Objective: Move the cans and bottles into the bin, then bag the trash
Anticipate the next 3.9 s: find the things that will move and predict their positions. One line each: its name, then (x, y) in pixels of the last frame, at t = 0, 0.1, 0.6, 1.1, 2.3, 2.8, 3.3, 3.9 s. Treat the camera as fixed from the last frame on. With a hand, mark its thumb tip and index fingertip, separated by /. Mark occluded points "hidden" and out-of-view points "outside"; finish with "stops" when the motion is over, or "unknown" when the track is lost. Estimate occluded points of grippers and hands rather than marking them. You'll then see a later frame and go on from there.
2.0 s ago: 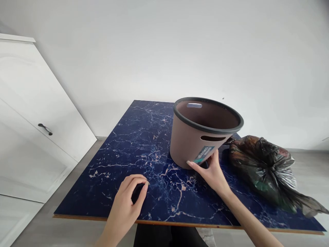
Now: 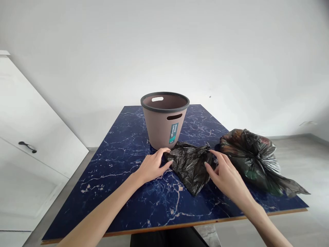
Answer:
empty black bin liner: (190, 165) (190, 167) (186, 167) (180, 166) (203, 183) (216, 159) (237, 152) (215, 177)
left hand: (170, 161)/(171, 152) (169, 161)/(170, 151) (162, 153)/(163, 156) (156, 145)/(157, 145) (213, 196)/(188, 198) (179, 126)/(175, 143) (183, 128)/(179, 158) (201, 141)/(190, 132)
right hand: (206, 162)/(208, 152) (206, 162)/(210, 151) (208, 159)/(210, 158) (203, 168)/(205, 170) (194, 212)/(184, 211) (205, 219)/(193, 192) (220, 206)/(214, 187) (216, 189)/(228, 221)

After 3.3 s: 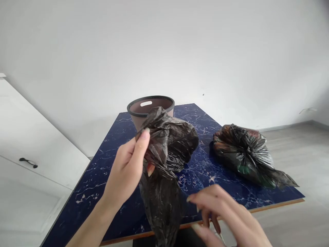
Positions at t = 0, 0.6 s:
empty black bin liner: (166, 161) (174, 182)
left hand: (155, 134)/(156, 163) (174, 146)/(170, 136)
right hand: (196, 208)/(191, 190) (190, 192)/(204, 222)

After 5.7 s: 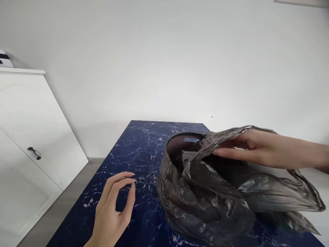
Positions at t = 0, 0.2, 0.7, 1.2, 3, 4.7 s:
brown plastic waste bin: (182, 148) (182, 148) (182, 148) (182, 148) (196, 154) (217, 136)
empty black bin liner: (221, 189) (245, 182) (219, 162) (199, 164) (198, 136) (224, 125)
left hand: (132, 189)/(136, 183) (169, 184)/(204, 186) (168, 138)/(168, 153) (164, 140)/(158, 146) (166, 167)/(154, 147) (163, 168)/(162, 160)
right hand: (220, 154)/(209, 148) (217, 146)/(202, 145) (217, 127)/(207, 132) (203, 135)/(201, 140) (203, 147)/(207, 142) (207, 159)/(221, 144)

